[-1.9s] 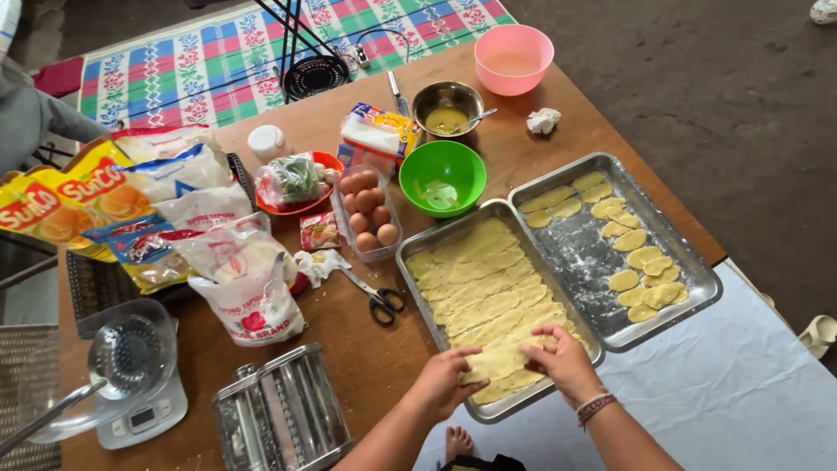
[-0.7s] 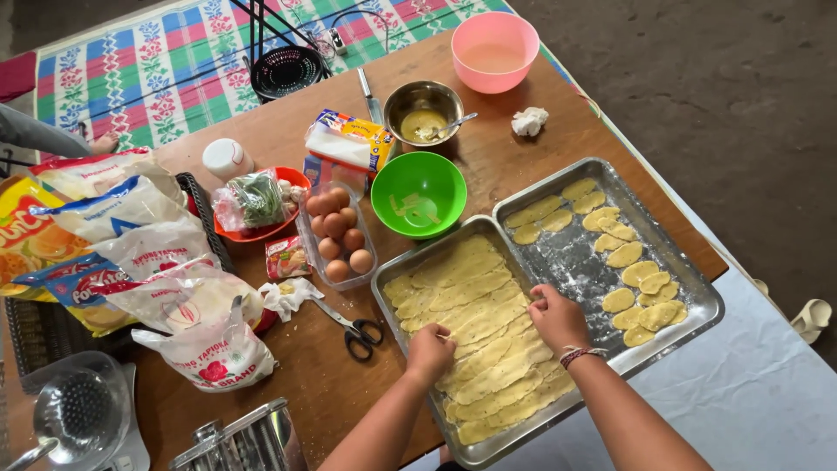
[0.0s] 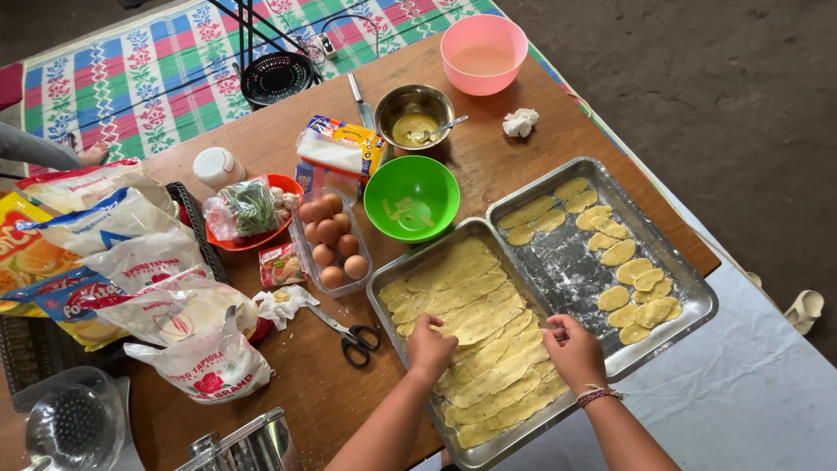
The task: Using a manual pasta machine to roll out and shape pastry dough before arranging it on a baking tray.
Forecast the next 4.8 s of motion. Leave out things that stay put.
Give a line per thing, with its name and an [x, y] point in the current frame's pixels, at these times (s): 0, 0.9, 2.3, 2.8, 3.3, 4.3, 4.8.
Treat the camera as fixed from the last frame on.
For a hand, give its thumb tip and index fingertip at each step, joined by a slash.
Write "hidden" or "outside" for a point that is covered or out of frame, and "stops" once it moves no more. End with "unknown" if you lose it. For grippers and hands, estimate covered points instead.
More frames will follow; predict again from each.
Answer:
thin yellow dough strip: [497, 349] [480, 353] stops
left hand: [448, 344]/[443, 328] [429, 365]/[442, 360] [435, 371]/[442, 360] [444, 375]/[442, 360] [414, 412]/[416, 401] [392, 435]/[393, 424] [389, 441]/[392, 430]
right hand: [546, 333]/[546, 328] [518, 341]/[502, 314] [528, 332]/[525, 299] [567, 315]/[560, 297] [608, 303]/[623, 291] [618, 289]/[616, 291] [612, 298]/[611, 305]

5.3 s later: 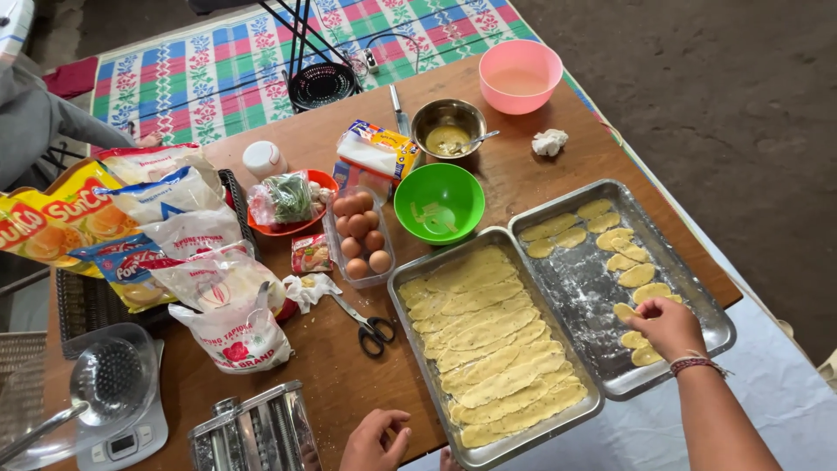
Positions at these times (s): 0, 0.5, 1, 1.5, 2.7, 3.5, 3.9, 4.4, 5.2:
flat yellow dough piece: [626, 313] [471, 372] outside outside outside outside outside [245, 452] [245, 452]
left hand: [407, 431]/[411, 421] [412, 422]/[410, 398] outside [212, 469]/[218, 466] outside [210, 469]/[212, 468] [208, 466]/[209, 462] [208, 430]/[247, 444] [208, 427]/[243, 444]
right hand: [628, 320]/[640, 326] [471, 378]/[469, 365] outside outside outside outside outside outside outside

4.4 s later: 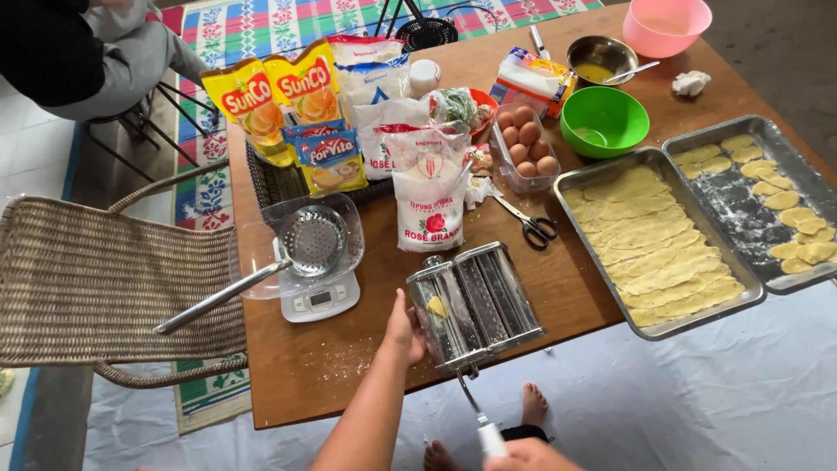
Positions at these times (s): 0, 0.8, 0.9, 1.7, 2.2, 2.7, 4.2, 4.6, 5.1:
flat yellow dough piece: [437, 306] [437, 306] [437, 306] hidden hidden [389, 322] [594, 303] [630, 299] [674, 277]
pasta machine crank with white handle: [492, 441] [429, 446] [440, 442] [522, 414] [499, 431] [466, 456] hidden hidden hidden
left hand: [399, 289]/[430, 306] [398, 287]/[430, 304] [395, 288]/[433, 302] [402, 290]/[430, 307] [395, 297]/[425, 312] [369, 314]/[380, 311] [562, 301]/[572, 301] [565, 265]/[617, 271] [645, 280]/[645, 279]
right hand: [485, 462]/outside [421, 462]/[432, 467] unknown

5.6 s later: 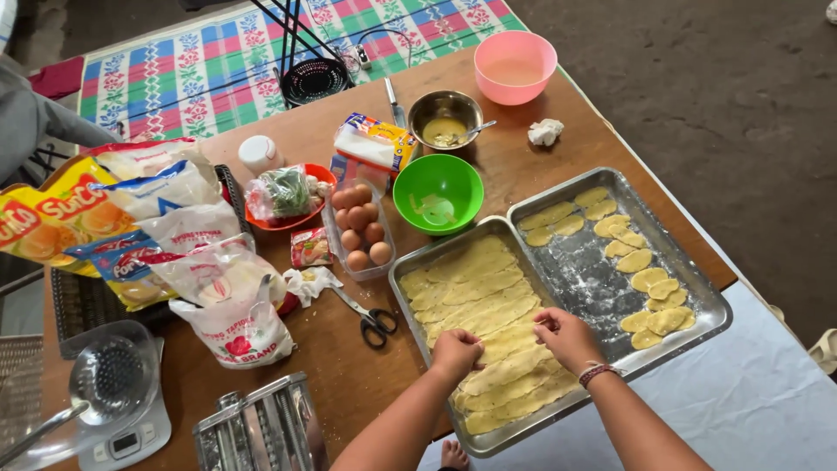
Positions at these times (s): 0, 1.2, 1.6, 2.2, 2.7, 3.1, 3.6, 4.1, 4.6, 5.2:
flat yellow dough piece: hidden hidden hidden [662, 319] [675, 315] [673, 314] [423, 407] outside outside outside
left hand: [482, 346]/[478, 344] [471, 350]/[467, 348] [469, 357]/[469, 357] [442, 364]/[443, 362] [422, 376]/[425, 374] [410, 393]/[412, 391] [390, 451]/[384, 412] outside [213, 469]/[228, 463] outside/[209, 470]
right hand: [535, 329]/[534, 322] [658, 306]/[644, 309] [662, 319]/[666, 320] [662, 321]/[670, 324] [675, 318]/[672, 324] [668, 327]/[663, 329] [453, 392]/[443, 382] outside outside outside

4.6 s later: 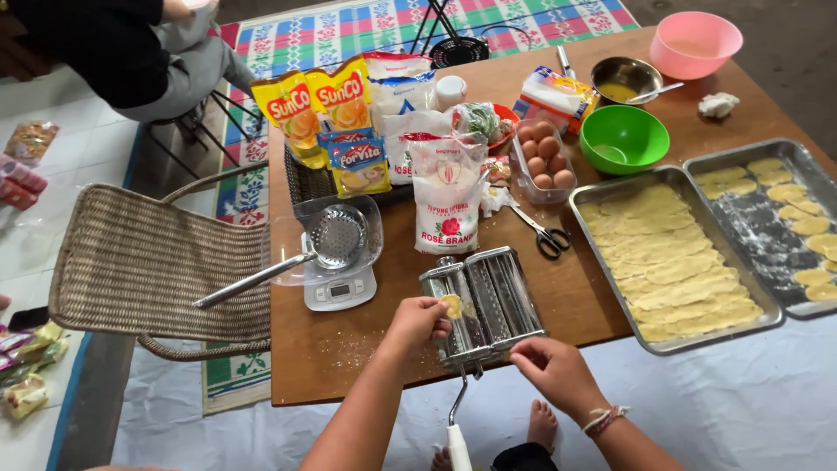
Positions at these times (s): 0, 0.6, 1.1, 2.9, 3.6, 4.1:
pasta machine crank with white handle: [459, 449] [453, 454] [487, 441] [535, 420] [519, 427] [506, 433]
left hand: [447, 306]/[452, 307] [438, 308]/[442, 306] [442, 300]/[443, 304] [433, 311]/[434, 312] [406, 286]/[441, 304] [415, 286]/[450, 303]
right hand: [514, 358]/[511, 359] [446, 441]/[445, 432] [480, 433]/[473, 431] [529, 437]/[524, 419] unknown

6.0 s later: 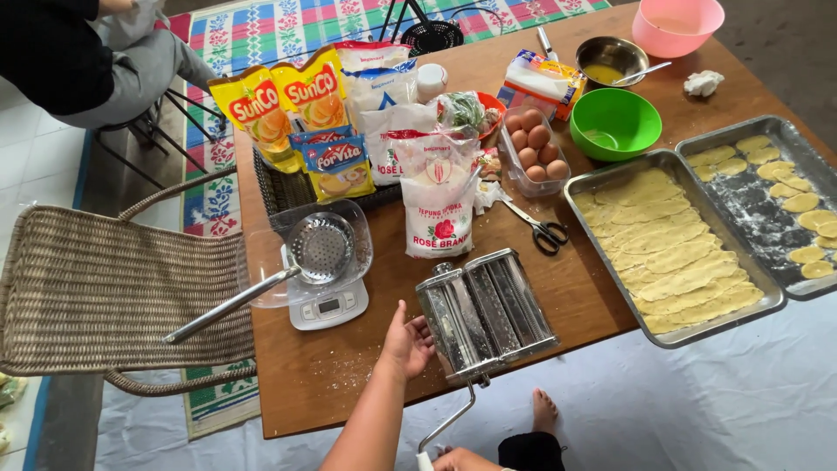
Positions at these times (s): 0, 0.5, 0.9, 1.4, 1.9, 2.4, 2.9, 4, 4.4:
flat yellow dough piece: hidden [413, 332] [425, 336] [431, 343] [430, 347] [388, 346] [467, 382] [667, 317] [682, 312]
pasta machine crank with white handle: hidden hidden hidden [538, 423] [454, 453] [466, 451] [466, 451] hidden hidden
left hand: [401, 301]/[435, 317] [388, 329]/[396, 325] [422, 335]/[417, 327] [432, 332]/[432, 331] [432, 337]/[429, 340] [394, 336]/[391, 344] [466, 364]/[457, 372] [646, 342]/[635, 342] [651, 316]/[652, 323]

